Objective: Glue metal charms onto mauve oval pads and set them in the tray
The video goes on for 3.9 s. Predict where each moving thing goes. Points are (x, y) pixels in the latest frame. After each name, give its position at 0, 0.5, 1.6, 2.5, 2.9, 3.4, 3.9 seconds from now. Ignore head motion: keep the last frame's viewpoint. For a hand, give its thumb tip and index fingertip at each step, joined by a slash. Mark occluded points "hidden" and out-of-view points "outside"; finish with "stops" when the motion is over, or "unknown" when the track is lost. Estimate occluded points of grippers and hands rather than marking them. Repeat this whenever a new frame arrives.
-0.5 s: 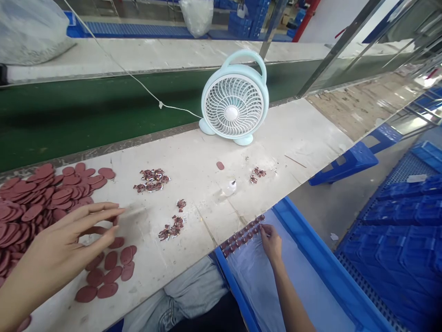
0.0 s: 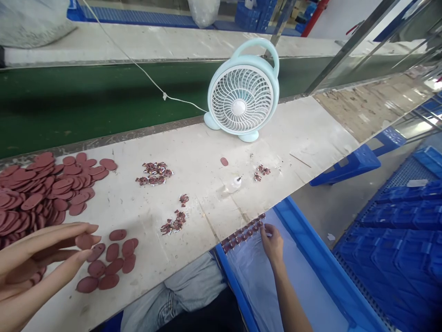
mauve oval pad with metal charm: (264, 228) (256, 223) hidden hidden hidden hidden hidden
mauve oval pad: hidden hidden (140, 280) (136, 281) (134, 282) (117, 280) (112, 287)
clear plastic glue bottle: (231, 186) (231, 186) (196, 262) (184, 270) (205, 244) hidden hidden
right hand: (261, 226)/(263, 225) (273, 224)/(271, 230) (160, 272)/(164, 253) (147, 283)/(146, 261) (183, 247)/(174, 237) (207, 204)/(204, 193) (178, 211)/(179, 206)

